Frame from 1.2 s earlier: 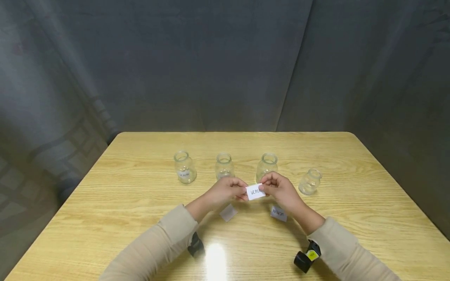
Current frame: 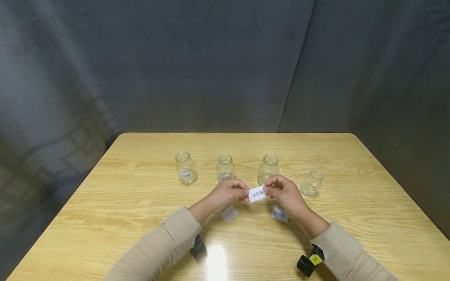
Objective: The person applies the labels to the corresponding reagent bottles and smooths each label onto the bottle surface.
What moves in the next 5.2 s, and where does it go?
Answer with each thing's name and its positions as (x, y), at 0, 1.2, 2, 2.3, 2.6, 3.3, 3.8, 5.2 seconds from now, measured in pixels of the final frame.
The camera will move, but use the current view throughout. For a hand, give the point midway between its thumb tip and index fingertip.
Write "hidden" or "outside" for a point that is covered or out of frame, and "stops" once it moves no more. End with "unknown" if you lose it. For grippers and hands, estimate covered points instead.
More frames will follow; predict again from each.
white printed label: (257, 194) (257, 200) (260, 204) (263, 204) (268, 200) (271, 195) (269, 199) (271, 184)
glossy white label backing paper: hidden (254, 200) (251, 201) (252, 202) (253, 203) (256, 221) stops
left hand: (252, 194) (255, 200) (253, 201) (253, 203) (253, 203) (257, 208) (264, 197) (269, 184)
right hand: (268, 189) (259, 202) (264, 205) (269, 204) (274, 200) (277, 195) (276, 193) (281, 183)

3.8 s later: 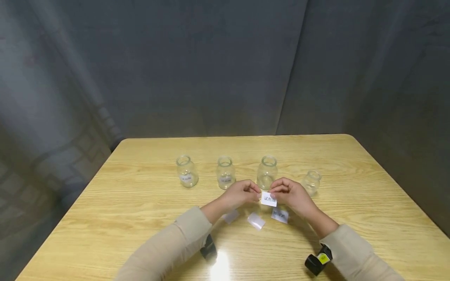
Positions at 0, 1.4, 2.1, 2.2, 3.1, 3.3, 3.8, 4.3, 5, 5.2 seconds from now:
white printed label: (269, 199) (270, 184) (267, 181) stops
left hand: (264, 197) (268, 185) (265, 180) (265, 181) (264, 175) (264, 176) (263, 176) (264, 176) (262, 186) (264, 192)
right hand: (275, 193) (280, 183) (277, 181) (277, 181) (277, 175) (276, 176) (276, 176) (276, 177) (283, 188) (283, 197)

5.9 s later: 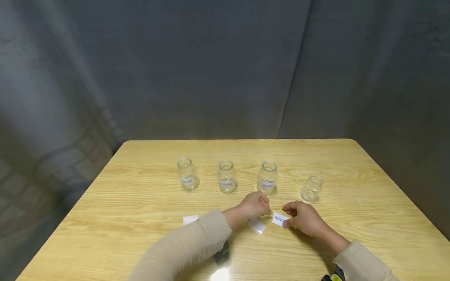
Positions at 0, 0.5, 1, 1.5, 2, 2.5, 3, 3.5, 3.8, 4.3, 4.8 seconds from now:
white printed label: (280, 219) (279, 219) (281, 218) (281, 212) (280, 203) (278, 197) (279, 193) (276, 197) (277, 195) (276, 200) (276, 203)
left hand: (274, 211) (278, 213) (280, 215) (278, 210) (278, 202) (275, 196) (274, 197) (273, 191) (273, 196) (271, 196) (271, 199)
right hand: (287, 220) (286, 223) (287, 221) (287, 210) (286, 202) (282, 198) (282, 195) (279, 199) (280, 195) (278, 198) (278, 201)

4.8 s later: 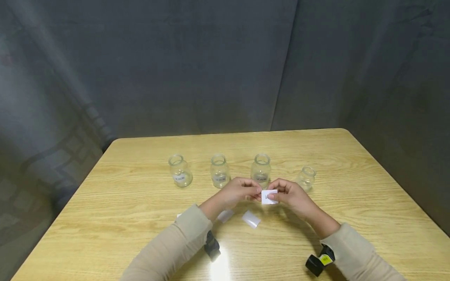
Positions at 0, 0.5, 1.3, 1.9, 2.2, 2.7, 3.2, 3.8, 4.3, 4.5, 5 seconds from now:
white printed label: (269, 197) (269, 199) (267, 197) (269, 202) (270, 202) (276, 203) (290, 202) (285, 204) (289, 197) (293, 195) (301, 193)
glossy white label backing paper: hidden hidden hidden (267, 203) (266, 203) (267, 201) (271, 210) (274, 224) stops
left hand: (265, 193) (264, 196) (270, 199) (270, 201) (267, 200) (267, 200) (271, 210) (285, 202) (289, 195) (292, 194) (300, 193)
right hand: (271, 196) (271, 197) (270, 199) (271, 201) (274, 202) (282, 205) (296, 201) (290, 199) (296, 196) (301, 195) (310, 194)

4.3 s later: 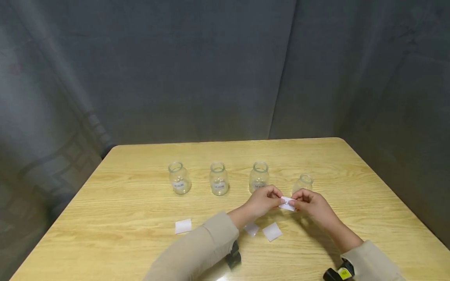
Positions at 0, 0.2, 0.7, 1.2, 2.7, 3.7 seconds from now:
white printed label: (288, 204) (291, 202) (299, 200) (304, 198) (301, 195) (300, 195)
left hand: (288, 202) (290, 200) (298, 199) (303, 198) (300, 191) (300, 191)
right hand: (294, 202) (299, 202) (308, 201) (314, 199) (311, 187) (308, 188)

